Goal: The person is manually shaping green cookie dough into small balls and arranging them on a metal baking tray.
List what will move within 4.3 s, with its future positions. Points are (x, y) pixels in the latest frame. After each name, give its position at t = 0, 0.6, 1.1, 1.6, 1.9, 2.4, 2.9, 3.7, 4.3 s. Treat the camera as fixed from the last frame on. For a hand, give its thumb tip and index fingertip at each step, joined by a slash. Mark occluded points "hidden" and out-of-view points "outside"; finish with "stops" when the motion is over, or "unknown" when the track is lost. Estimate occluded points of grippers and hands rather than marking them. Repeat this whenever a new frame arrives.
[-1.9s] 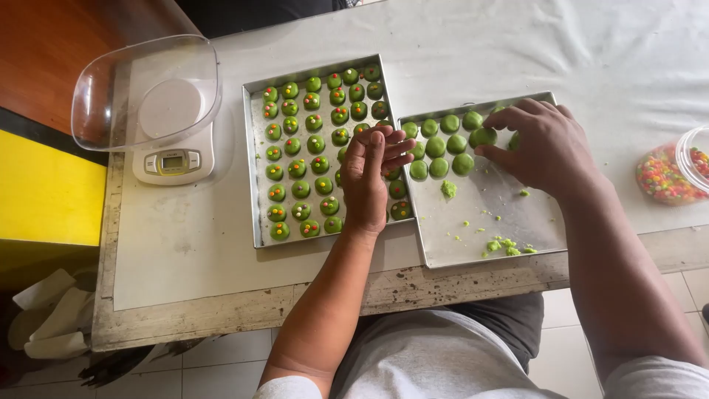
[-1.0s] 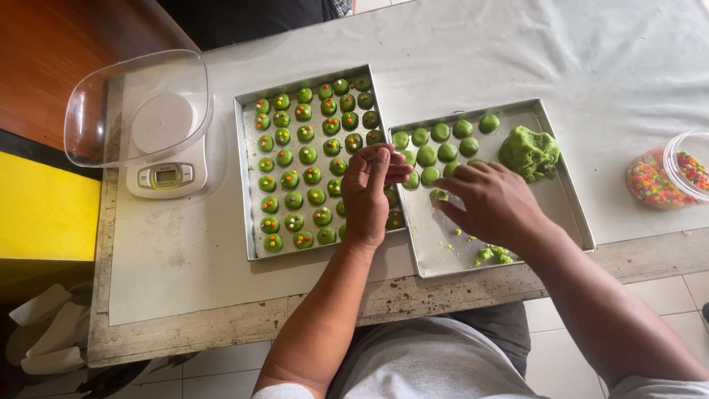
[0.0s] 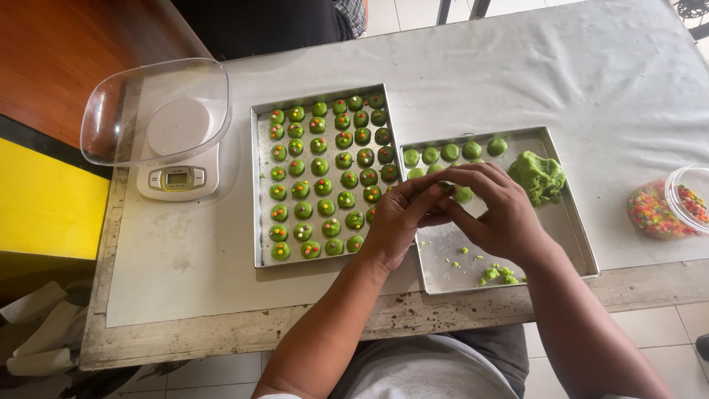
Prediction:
large lump of green dough: (537, 177) (527, 173) (526, 173) (528, 198) (535, 204) (536, 197) stops
small green dough ball: (446, 190) (451, 194) (453, 196) (454, 196) (455, 196) (450, 193) (446, 188) (427, 175) (429, 182)
left hand: (440, 186)/(446, 175) (446, 195)/(452, 184) (449, 198)/(454, 186) (450, 198)/(456, 186) (450, 199)/(455, 187) (445, 193)/(452, 183) (441, 189)/(445, 179) (414, 174)/(421, 158) (419, 179)/(429, 167)
right hand: (440, 199)/(436, 172) (522, 195)/(534, 166) (512, 185)/(525, 150) (534, 210)/(545, 188) (550, 227)/(556, 201) (563, 214)/(551, 209) (492, 192)/(489, 181) (429, 170)/(422, 163) (435, 179)/(434, 173)

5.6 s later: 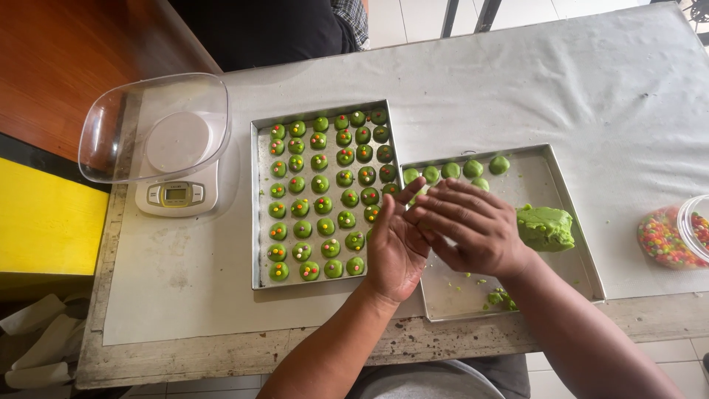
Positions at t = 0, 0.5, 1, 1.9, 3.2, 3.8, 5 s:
left hand: (383, 197)/(417, 179) (314, 201)/(365, 159) (310, 198)/(362, 153) (311, 198)/(359, 153) (376, 195)/(420, 180) (387, 195)/(430, 176) (336, 195)/(390, 153)
right hand: (423, 230)/(411, 214) (396, 278)/(370, 247) (406, 275)/(378, 244) (403, 254)/(382, 224) (401, 243)/(377, 208) (401, 256)/(371, 210) (399, 282)/(366, 254)

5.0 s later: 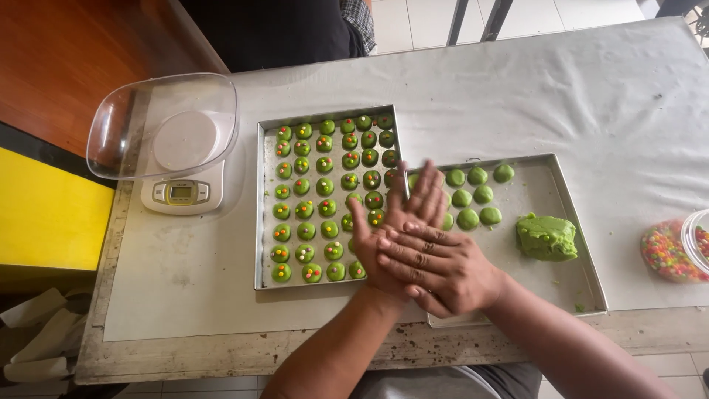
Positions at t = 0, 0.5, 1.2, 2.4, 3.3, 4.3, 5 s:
small green dough ball: hidden (394, 231) hidden (405, 243) hidden (372, 232) (378, 242)
left hand: (345, 200)/(401, 160) (317, 205)/(372, 154) (326, 204)/(382, 161) (371, 197)/(404, 195) (315, 205)/(365, 160) (306, 205)/(354, 159) (316, 206)/(366, 164)
right hand: (408, 290)/(375, 260) (425, 289)/(395, 233) (416, 283)/(393, 251) (391, 393)/(418, 368) (402, 278)/(370, 244) (387, 285)/(358, 255) (393, 266)/(369, 219)

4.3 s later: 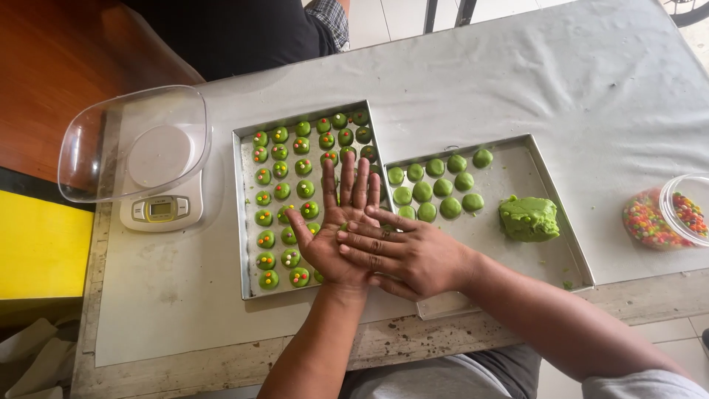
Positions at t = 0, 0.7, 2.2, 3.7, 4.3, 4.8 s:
small green dough ball: (352, 231) (359, 239) (376, 233) (485, 178) stops
left hand: (284, 210)/(327, 159) (294, 209)/(339, 162) (309, 186)/(360, 147) (331, 189)/(387, 162) (326, 195)/(384, 168) (293, 207)/(349, 168)
right hand: (369, 282)/(338, 255) (373, 263)/(345, 218) (382, 253)/(367, 223) (476, 183)/(490, 143) (539, 248)/(530, 206) (558, 226)/(543, 221)

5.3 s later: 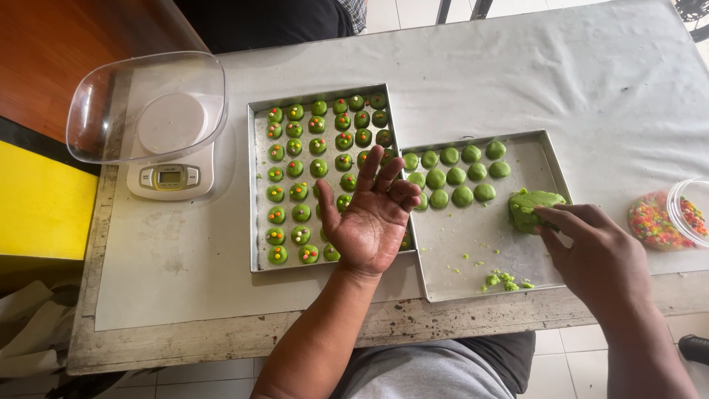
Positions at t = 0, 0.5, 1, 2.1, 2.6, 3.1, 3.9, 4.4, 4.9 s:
small green dough ball: (543, 219) (555, 212) hidden hidden hidden (385, 208) (372, 216) (374, 213) hidden
left hand: (320, 184)/(380, 149) (334, 181)/(390, 153) (342, 180)/(403, 152) (366, 177)/(416, 158) (317, 184)/(365, 149) (314, 183)/(369, 142) (305, 182)/(356, 141) (302, 185)/(353, 138) (321, 183)/(373, 147)
right hand: (542, 226)/(538, 212) (555, 219)/(550, 208) (398, 220)/(380, 218) (403, 233)/(373, 216) (399, 244)/(374, 229) (399, 226)/(380, 194) (394, 262)/(367, 237) (398, 243)/(373, 216) (390, 268)/(357, 237)

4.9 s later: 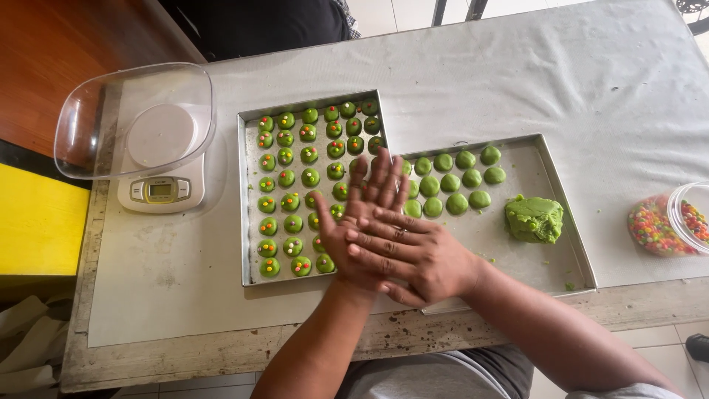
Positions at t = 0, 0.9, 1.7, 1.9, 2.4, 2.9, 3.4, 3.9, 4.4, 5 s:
small green dough ball: hidden hidden hidden hidden hidden (355, 222) (355, 225) (354, 227) (355, 224) (372, 230)
left hand: (309, 194)/(361, 156) (326, 187)/(394, 160) (314, 196)/(365, 153) (310, 194)/(354, 153) (298, 198)/(344, 152) (289, 197)/(337, 147) (287, 196)/(335, 147) (292, 197)/(342, 150) (296, 195)/(344, 152) (311, 192)/(363, 155)
right hand: (379, 284)/(345, 252) (384, 267)/(356, 218) (389, 277)/(357, 240) (382, 276)/(352, 240) (378, 278)/(348, 243) (378, 277)/(352, 240) (371, 271)/(340, 237) (372, 270)/(351, 223) (372, 262)/(350, 217) (376, 238)/(363, 211)

